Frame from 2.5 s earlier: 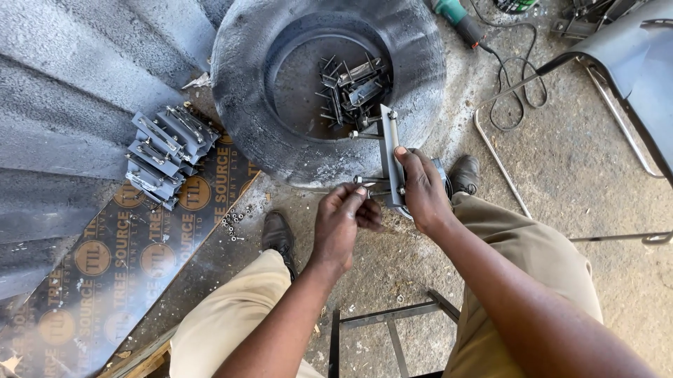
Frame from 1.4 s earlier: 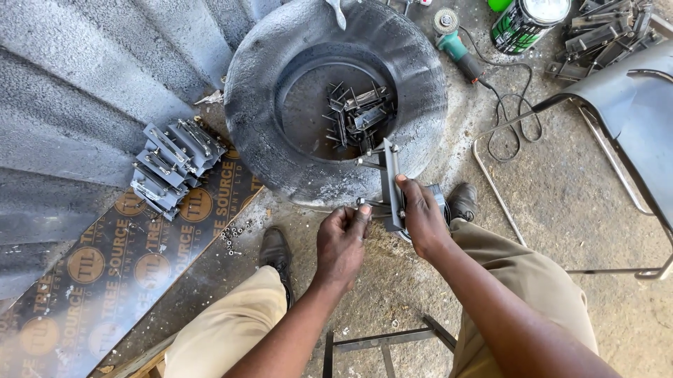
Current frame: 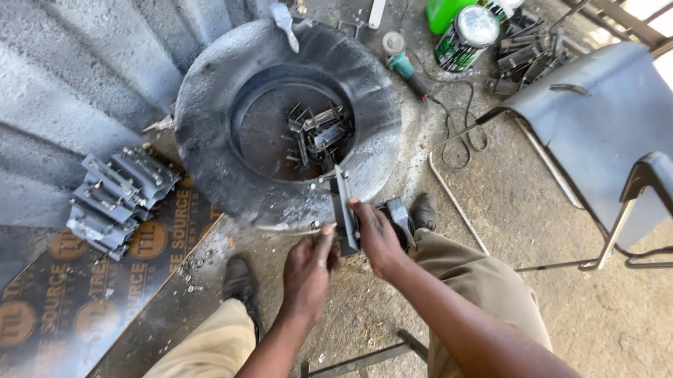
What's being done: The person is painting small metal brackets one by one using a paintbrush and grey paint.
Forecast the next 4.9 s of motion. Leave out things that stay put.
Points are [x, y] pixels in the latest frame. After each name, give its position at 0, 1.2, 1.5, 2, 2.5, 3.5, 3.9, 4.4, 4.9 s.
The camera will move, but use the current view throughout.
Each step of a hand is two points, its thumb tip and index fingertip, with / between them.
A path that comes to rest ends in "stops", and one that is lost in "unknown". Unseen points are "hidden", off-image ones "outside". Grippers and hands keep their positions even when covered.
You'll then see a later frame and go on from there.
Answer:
grey metal bracket with bolts: [343, 210] [339, 217] [335, 211] [318, 216] [298, 220] [289, 220] [308, 229] [271, 237] [275, 223]
left hand: [321, 235]/[334, 251] [326, 245]/[326, 241] [318, 233]/[327, 251] [304, 241]/[305, 237] [291, 248]/[295, 251] [284, 256]/[288, 259] [266, 257]/[243, 200] [258, 223]/[242, 235] [232, 236]/[256, 262]
right hand: [352, 202]/[340, 217] [351, 203]/[338, 217] [347, 204]/[334, 215] [325, 203]/[318, 216] [304, 207]/[308, 212] [308, 210]/[304, 230] [313, 225]/[306, 229] [274, 238]/[269, 240] [291, 230]/[288, 212]

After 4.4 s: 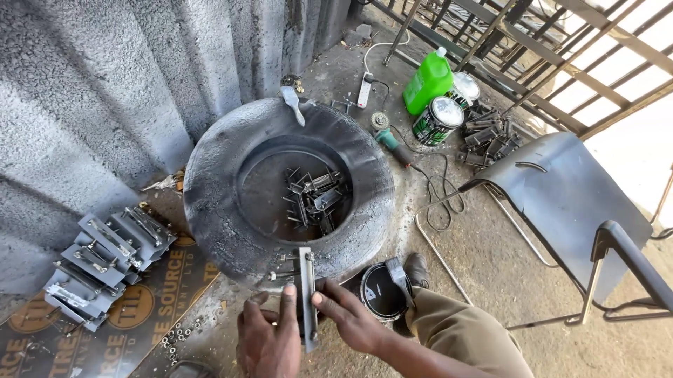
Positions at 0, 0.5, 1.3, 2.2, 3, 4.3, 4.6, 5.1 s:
grey metal bracket with bolts: [305, 297] [307, 283] [312, 273] [310, 268] [305, 262] [308, 268] [306, 268] [318, 269]
paintbrush with grey paint: [401, 279] [401, 279] [401, 279] [401, 279] [397, 278] [400, 287] [396, 289] [417, 285]
left hand: [295, 284]/[271, 296] [267, 297]/[286, 324] [303, 296]/[296, 281] [310, 285]/[293, 270] [299, 279]/[299, 280] [303, 281]/[298, 272] [303, 282]/[295, 274] [318, 289]/[307, 265]
right hand: [312, 299]/[302, 301] [324, 290]/[318, 272] [318, 293]/[309, 268] [366, 298]/[364, 282] [390, 297]/[406, 297] [400, 292]/[400, 286] [398, 290]/[399, 286] [437, 277]/[439, 286]

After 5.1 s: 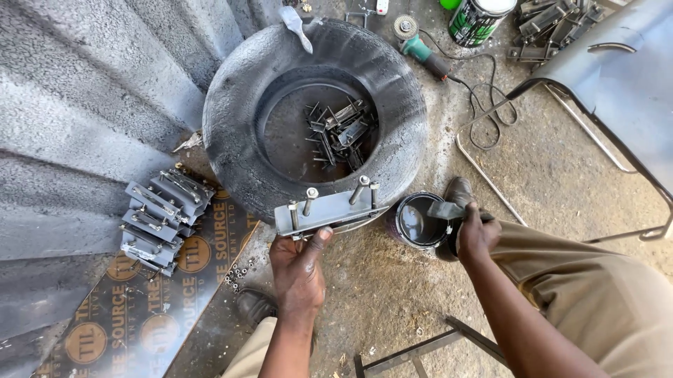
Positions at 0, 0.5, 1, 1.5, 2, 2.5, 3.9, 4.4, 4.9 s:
grey metal bracket with bolts: [328, 211] [327, 214] [327, 213] [330, 214] [322, 212] [319, 208] [343, 215] [347, 218] [306, 202]
paintbrush with grey paint: [452, 212] [428, 176] [432, 168] [418, 175] [420, 177] [437, 183] [399, 217] [410, 212] [424, 165]
left hand: [331, 231]/[317, 209] [336, 233]/[309, 204] [335, 233]/[307, 208] [332, 235]/[306, 209] [329, 235]/[298, 208] [325, 234]/[301, 207] [345, 239]/[321, 209] [345, 240]/[321, 213] [294, 210]/[299, 205]
right hand: [475, 201]/[478, 210] [464, 168]/[444, 171] [461, 166]/[453, 165] [443, 167]/[434, 170] [449, 162]/[442, 165] [476, 164]/[477, 168] [420, 234]/[412, 230] [421, 224]/[420, 222] [449, 187]/[440, 169]

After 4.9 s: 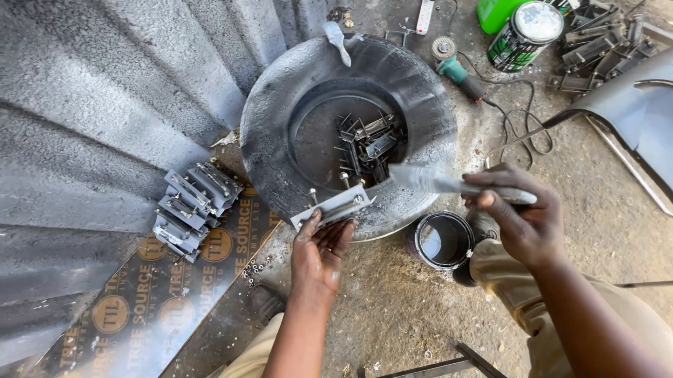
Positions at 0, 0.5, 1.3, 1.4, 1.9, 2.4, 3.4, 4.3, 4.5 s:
grey metal bracket with bolts: [332, 208] [341, 204] [341, 199] [339, 199] [341, 200] [338, 202] [343, 207] [341, 206] [354, 210]
paintbrush with grey paint: [454, 185] [414, 214] [415, 204] [421, 201] [425, 219] [420, 214] [417, 196] [417, 201] [428, 187]
left hand: [320, 214]/[325, 210] [321, 208]/[334, 216] [320, 206]/[328, 208] [319, 206]/[326, 208] [318, 205]/[326, 210] [320, 207]/[327, 213] [344, 199]/[342, 214] [340, 200]/[331, 212] [355, 209]/[340, 216]
right hand: [477, 209]/[470, 191] [421, 230]/[419, 219] [428, 220]/[424, 210] [432, 231]/[426, 220] [428, 229]/[427, 229] [424, 227]/[421, 224] [437, 197]/[426, 194] [436, 203]/[434, 203] [446, 192]/[436, 190]

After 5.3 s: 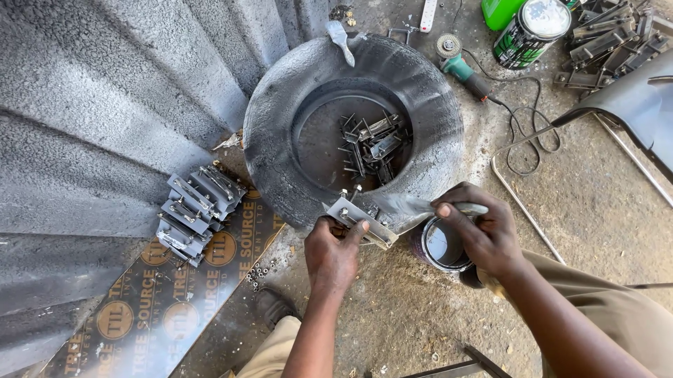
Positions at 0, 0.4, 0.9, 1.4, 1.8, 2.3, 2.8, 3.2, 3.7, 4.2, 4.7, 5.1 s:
grey metal bracket with bolts: [362, 222] [358, 221] [361, 222] [367, 225] [364, 231] [366, 227] [368, 232] [369, 232] [369, 234] [369, 235] [370, 236] [374, 227]
paintbrush with grey paint: [426, 206] [420, 211] [418, 210] [416, 203] [427, 196] [438, 200] [409, 228] [414, 237] [405, 242] [416, 223] [438, 213] [494, 179]
left hand: [369, 228]/[348, 236] [364, 227]/[343, 230] [368, 226]/[347, 230] [371, 231]/[349, 224] [369, 240]/[343, 221] [371, 250]/[351, 233] [370, 252]/[363, 239] [374, 254]/[364, 235] [376, 256]/[360, 235] [379, 251]/[362, 236] [379, 247]/[365, 237] [383, 239]/[363, 224]
right hand: [441, 209]/[434, 210] [437, 213]/[434, 214] [427, 214]/[420, 215] [437, 206]/[428, 201] [454, 197]/[445, 191] [447, 198]/[445, 201] [419, 218]/[421, 223] [420, 228]/[423, 240] [408, 230]/[413, 243] [436, 215]/[436, 224] [440, 205]/[448, 218] [520, 173]/[510, 179]

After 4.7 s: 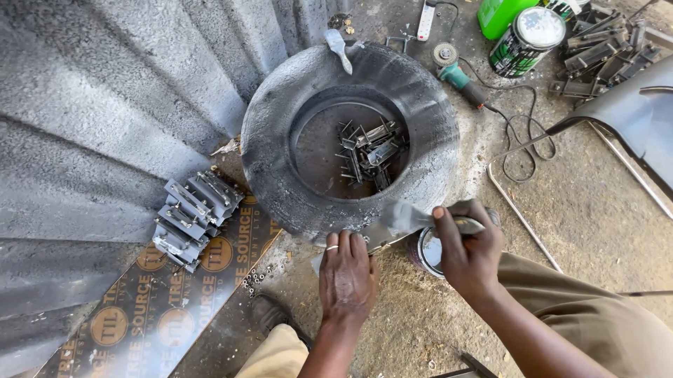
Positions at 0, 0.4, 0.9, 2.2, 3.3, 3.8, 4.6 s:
grey metal bracket with bolts: [363, 243] [366, 234] [361, 238] [332, 222] [341, 219] [326, 216] [328, 221]
paintbrush with grey paint: [429, 220] [485, 186] [463, 199] [459, 211] [494, 207] [465, 240] [462, 236]
left hand: [371, 254]/[358, 244] [374, 246]/[355, 231] [347, 255]/[339, 220] [321, 245]/[298, 212] [334, 240]/[310, 205] [320, 231]/[299, 215] [327, 223]/[310, 227]
right hand: [431, 212]/[439, 225] [510, 180]/[500, 186] [500, 190]/[496, 195] [492, 209]/[494, 212] [516, 201]/[507, 209] [482, 248]/[482, 260] [477, 253]/[511, 275]

